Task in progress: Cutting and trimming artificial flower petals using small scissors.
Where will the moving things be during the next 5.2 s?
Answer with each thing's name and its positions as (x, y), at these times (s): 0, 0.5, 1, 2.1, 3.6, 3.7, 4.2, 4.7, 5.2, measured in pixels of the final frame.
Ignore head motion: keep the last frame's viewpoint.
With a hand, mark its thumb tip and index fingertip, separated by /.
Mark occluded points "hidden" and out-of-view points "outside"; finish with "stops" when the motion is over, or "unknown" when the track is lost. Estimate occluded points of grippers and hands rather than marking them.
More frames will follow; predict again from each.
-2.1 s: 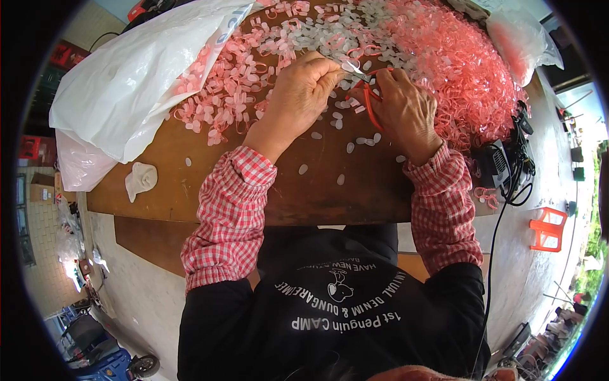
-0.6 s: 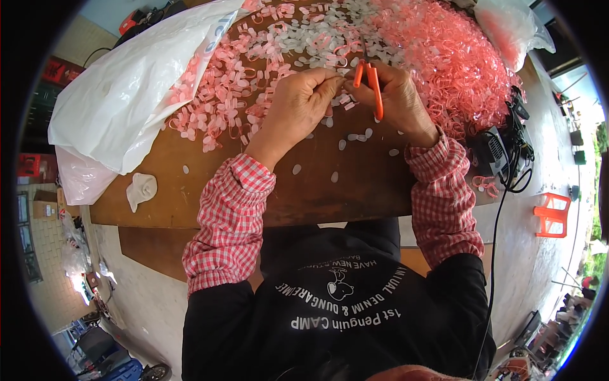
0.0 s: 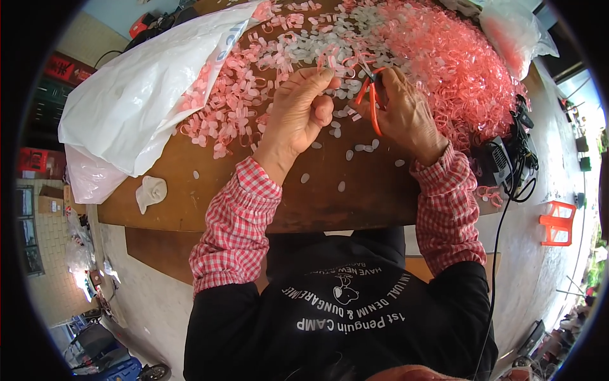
orange-handled scissors: (370, 79) (363, 89) (359, 93) (402, 65) (372, 76) (366, 76) (357, 94) stops
small pink petal piece: (330, 65) (346, 70) (339, 73) hidden hidden hidden hidden hidden hidden
small pink petal piece: hidden hidden hidden hidden (348, 84) (337, 74) (336, 79) (340, 80) (335, 77)
left hand: (323, 72)/(323, 73) (334, 79)/(342, 70) (338, 81)/(342, 76) (356, 87)/(352, 73) (341, 93)/(342, 85) (328, 84)/(331, 77) (326, 84)/(332, 73) (335, 88)/(339, 76) (333, 86)/(333, 72)
right hand: (356, 103)/(378, 79) (354, 107)/(370, 85) (360, 103)/(374, 101) (395, 80)/(417, 80) (356, 95)/(361, 89) (356, 99)/(364, 84) (348, 122)/(361, 88) (354, 111)/(362, 95) (358, 111)/(368, 107)

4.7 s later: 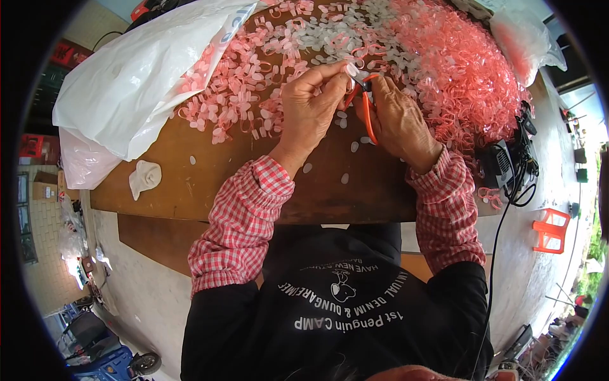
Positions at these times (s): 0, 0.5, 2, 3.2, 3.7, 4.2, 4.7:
left hand: (345, 78)/(349, 66) (342, 75)/(343, 61) (341, 80)/(341, 65) (346, 81)/(342, 73) (351, 83)/(346, 78) (340, 77)/(337, 74) (346, 83)/(340, 79)
right hand: (362, 102)/(371, 87) (365, 103)/(376, 100) (355, 110)/(376, 83) (360, 102)/(382, 104) (359, 96)/(384, 99) (358, 102)/(382, 107) (359, 98)/(386, 93)

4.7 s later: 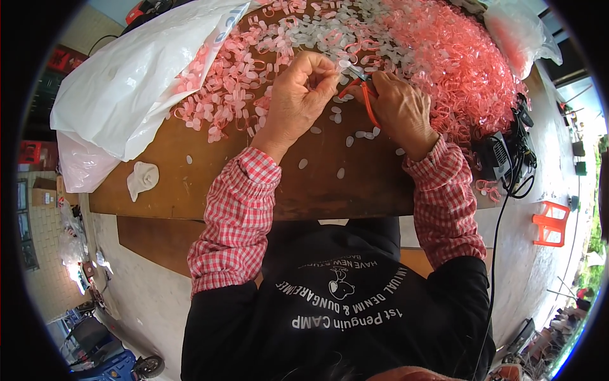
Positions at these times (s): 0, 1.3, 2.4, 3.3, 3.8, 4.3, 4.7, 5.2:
orange-handled scissors: (364, 81) (384, 63) (371, 65) (357, 80) (356, 84) (353, 83) (357, 80) (365, 79)
small pink petal piece: (343, 67) (356, 74) hidden hidden hidden hidden hidden hidden
left hand: (338, 78)/(332, 74) (341, 74)/(344, 67) (323, 66)/(321, 63) (331, 70)/(333, 60) (337, 78)/(336, 69) (333, 78)/(332, 67) (336, 76)/(339, 69) (328, 65)/(329, 62)
right hand: (352, 93)/(380, 87) (370, 74)/(355, 68) (362, 87)/(376, 74) (346, 111)/(362, 74) (345, 109)/(363, 79) (344, 101)/(367, 85) (349, 95)/(372, 83) (353, 90)/(375, 90)

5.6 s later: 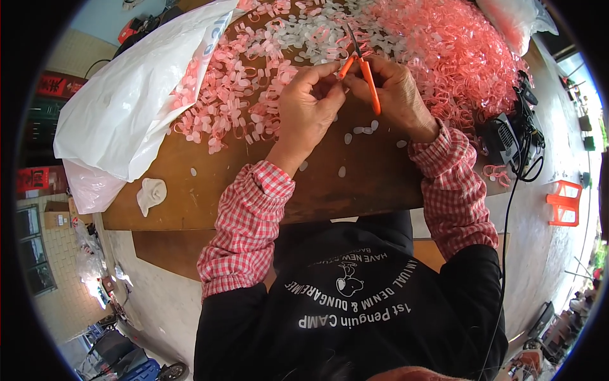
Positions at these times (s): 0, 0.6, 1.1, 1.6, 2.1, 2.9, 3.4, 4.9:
orange-handled scissors: (360, 58) (383, 49) (360, 66) (351, 76) (350, 77) (358, 74) (359, 64) (380, 45)
small pink petal piece: (340, 76) (358, 79) (326, 59) (333, 63) (330, 63) (323, 63) hidden hidden
left hand: (342, 86)/(343, 75) (351, 90)/(350, 87) (329, 76)/(323, 77) (336, 78)/(332, 77) (331, 76)/(326, 76) (319, 68)/(318, 64) (330, 75)/(328, 73) (290, 56)/(287, 50)
right hand: (346, 82)/(348, 74) (363, 64)/(368, 65) (351, 92)/(371, 69) (342, 101)/(363, 77) (350, 88)/(368, 84) (352, 86)/(370, 82) (359, 82)/(368, 75) (358, 68)/(369, 57)

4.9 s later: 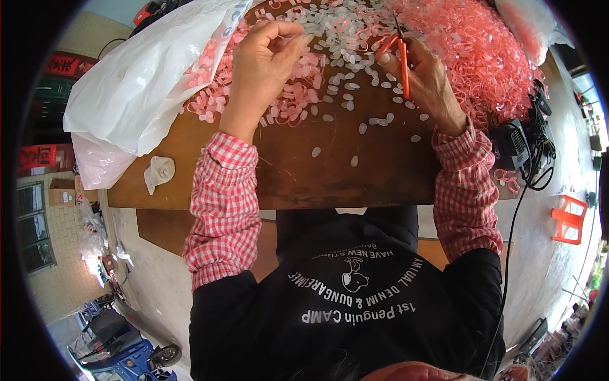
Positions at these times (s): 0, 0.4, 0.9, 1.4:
orange-handled scissors: (400, 40) (389, 50) (392, 49) (369, 61)
small pink petal piece: hidden hidden (324, 45) (341, 50)
left hand: (310, 42)/(307, 37) (316, 57)/(310, 48) (315, 35)/(321, 29) (330, 53)/(327, 49)
right hand: (377, 60)/(388, 50) (378, 60)/(386, 58) (375, 64)/(378, 63) (356, 88)/(374, 66)

